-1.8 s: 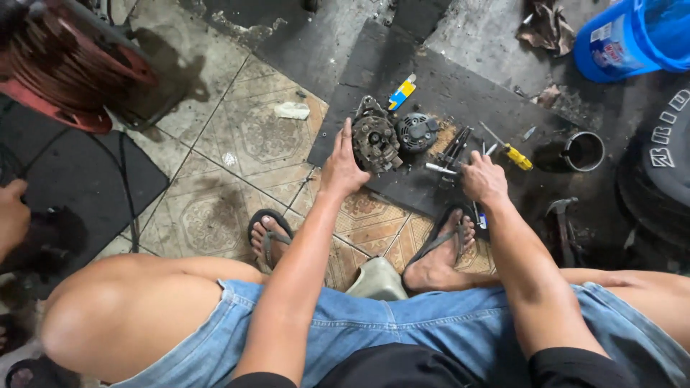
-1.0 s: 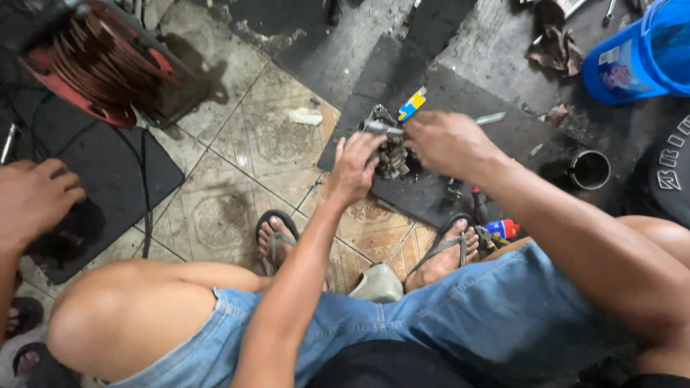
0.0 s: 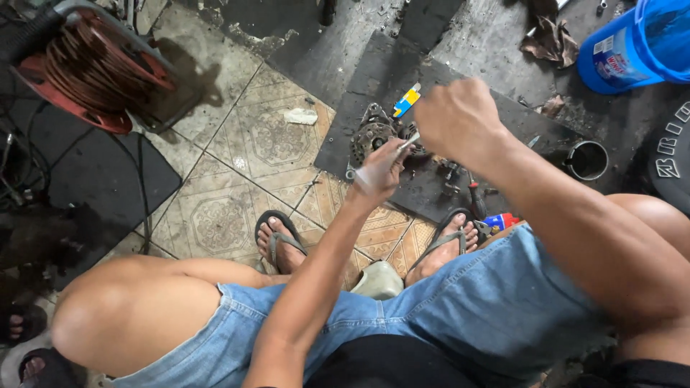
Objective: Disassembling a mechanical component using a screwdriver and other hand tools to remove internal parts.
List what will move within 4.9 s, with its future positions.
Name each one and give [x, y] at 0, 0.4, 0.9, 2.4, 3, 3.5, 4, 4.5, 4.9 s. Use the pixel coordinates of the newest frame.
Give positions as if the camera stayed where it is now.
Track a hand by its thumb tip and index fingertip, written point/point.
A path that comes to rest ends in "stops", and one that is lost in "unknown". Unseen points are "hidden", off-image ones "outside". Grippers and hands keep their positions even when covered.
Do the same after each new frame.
Y-shaped steel socket wrench: [408, 143] [400, 147] [386, 144] [393, 141] [403, 153] [422, 112] [388, 129] [388, 114] [395, 100]
grimy metal alternator body: [375, 143] [375, 143] [375, 143] [372, 149] [376, 144] [385, 150] [388, 162] [384, 156] [383, 145]
left hand: [405, 149]/[410, 154] [400, 151]/[407, 149] [403, 155]/[411, 143] [369, 186]/[352, 123] [365, 174]/[355, 130] [394, 185]/[368, 124] [377, 149]/[374, 140] [373, 158]/[364, 136] [372, 151]/[359, 133]
right hand: [434, 135]/[440, 138] [428, 154]/[435, 158] [418, 155]/[418, 154] [393, 148]/[382, 149] [397, 162]/[402, 173] [414, 135]/[415, 132] [382, 132]/[386, 135] [389, 131]/[398, 130] [390, 127]/[389, 110]

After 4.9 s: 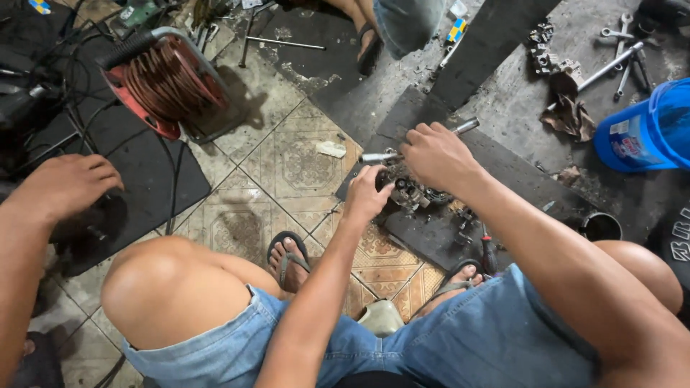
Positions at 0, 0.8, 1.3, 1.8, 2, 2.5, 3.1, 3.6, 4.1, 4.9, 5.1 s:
Y-shaped steel socket wrench: [420, 145] [404, 162] [404, 168] [408, 176] [412, 179] [403, 180] [417, 186] [431, 191] [426, 181] [433, 179] [426, 174]
left hand: [393, 189]/[384, 172] [407, 177]/[402, 181] [402, 189]/[410, 187] [414, 185]/[409, 193] [416, 187]/[414, 192] [409, 199]/[408, 202] [416, 195]/[416, 195] [416, 201]/[419, 202] [416, 187]/[422, 199] [407, 218]/[384, 165] [409, 224]/[381, 165]
right hand: [413, 168]/[414, 153] [435, 178]/[441, 179] [488, 159]/[478, 145] [472, 157]/[460, 144] [454, 146]/[435, 123] [425, 182]/[407, 177] [454, 198]/[459, 198] [428, 207]/[430, 209] [432, 199]/[442, 197] [428, 193]/[430, 185] [436, 191]/[429, 181]

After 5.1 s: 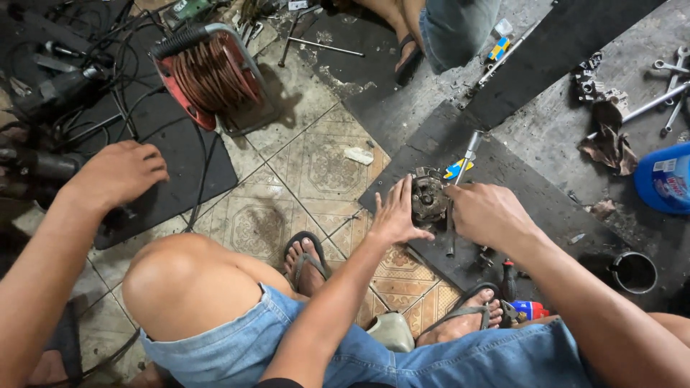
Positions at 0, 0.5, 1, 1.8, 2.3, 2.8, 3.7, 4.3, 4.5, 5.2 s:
Y-shaped steel socket wrench: [454, 191] [466, 205] [384, 177] [314, 173] [334, 152] [481, 202] [469, 205] [471, 217] [465, 211] [458, 199]
left hand: [430, 238]/[409, 175] [430, 235]/[407, 179] [435, 236]/[409, 180] [334, 191]/[322, 199] [346, 168]/[351, 177] [442, 186]/[441, 210] [437, 228]/[404, 188] [434, 230]/[406, 178] [429, 232]/[413, 176] [433, 229]/[412, 181]
right hand: [463, 210]/[457, 198] [457, 208]/[474, 216] [453, 228]/[457, 208] [488, 229]/[490, 207] [483, 220]/[484, 201] [475, 192]/[502, 217] [457, 213]/[459, 211] [440, 185]/[439, 200] [441, 174]/[433, 191] [466, 164]/[453, 174]

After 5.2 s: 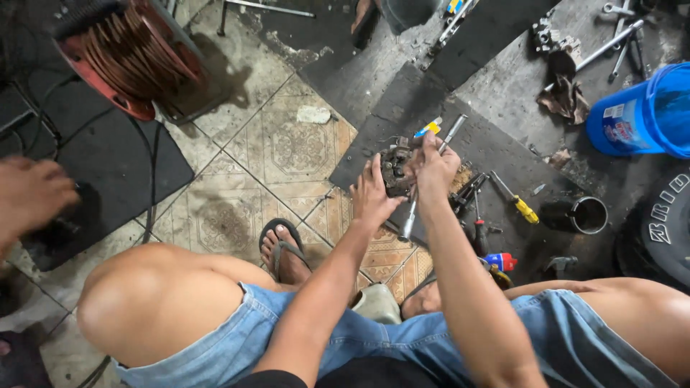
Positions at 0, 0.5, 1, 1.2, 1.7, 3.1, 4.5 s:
Y-shaped steel socket wrench: [428, 172] [456, 176] [426, 157] [422, 155] [411, 156] [414, 174] [452, 157]
grimy metal alternator body: [398, 169] [400, 174] [400, 187] [403, 190] [401, 184] stops
left hand: [403, 202]/[377, 155] [404, 204]/[376, 154] [394, 180]/[390, 171] [394, 182]/[389, 173] [410, 184]/[407, 173] [412, 178]/[417, 176] [402, 210]/[381, 161]
right hand: [432, 133]/[419, 145] [423, 180]/[427, 183] [414, 172]/[420, 172] [412, 166]/[414, 168] [399, 192]/[406, 199] [432, 195]/[421, 182] [441, 169]/[442, 169]

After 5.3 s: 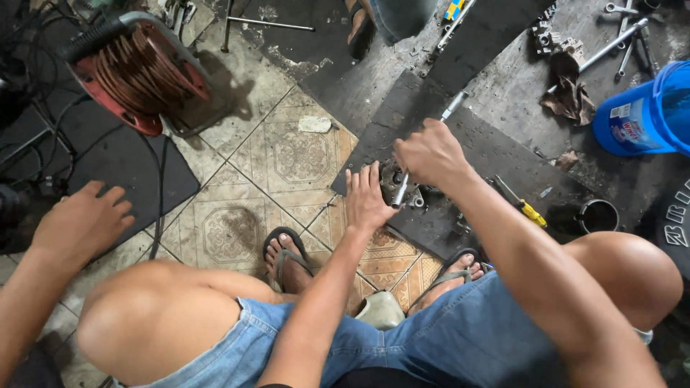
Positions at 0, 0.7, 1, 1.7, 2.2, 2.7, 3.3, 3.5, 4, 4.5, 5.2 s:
Y-shaped steel socket wrench: [423, 149] [458, 157] [464, 163] [444, 173] [451, 180] [447, 173] [420, 181] [415, 182] [436, 166] [454, 188] [481, 186]
right hand: [406, 156]/[411, 159] [435, 173]/[441, 172] [439, 174]/[450, 176] [431, 176]/[437, 176] [438, 176]/[445, 186] [437, 179]/[443, 182] [407, 182]/[413, 189] [404, 183]/[415, 192] [413, 176]/[429, 184] [431, 195]/[435, 190] [460, 183]/[471, 187]

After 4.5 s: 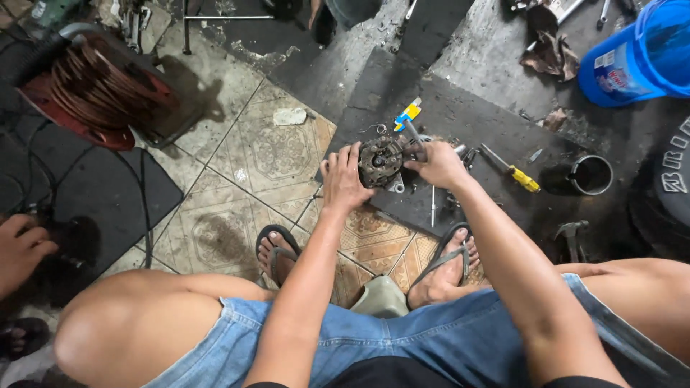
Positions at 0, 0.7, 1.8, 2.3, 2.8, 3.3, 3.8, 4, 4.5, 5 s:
Y-shaped steel socket wrench: [431, 160] [457, 153] [442, 144] [435, 135] [439, 144] [418, 160] [486, 171] [475, 138] [448, 145] [442, 156]
left hand: [371, 191]/[359, 143] [378, 188]/[354, 144] [391, 187]/[352, 151] [387, 187]/[350, 146] [389, 188]/[355, 145] [372, 192]/[362, 139] [366, 197]/[360, 143] [355, 196]/[369, 145] [382, 208]/[349, 145] [374, 188]/[358, 138]
right hand: [408, 170]/[413, 164] [435, 153]/[447, 156] [415, 141]/[423, 135] [419, 139]/[432, 109] [424, 155]/[433, 120] [407, 158]/[403, 149] [454, 185]/[459, 180] [438, 147]/[453, 150] [426, 154]/[434, 159] [419, 165]/[431, 170]

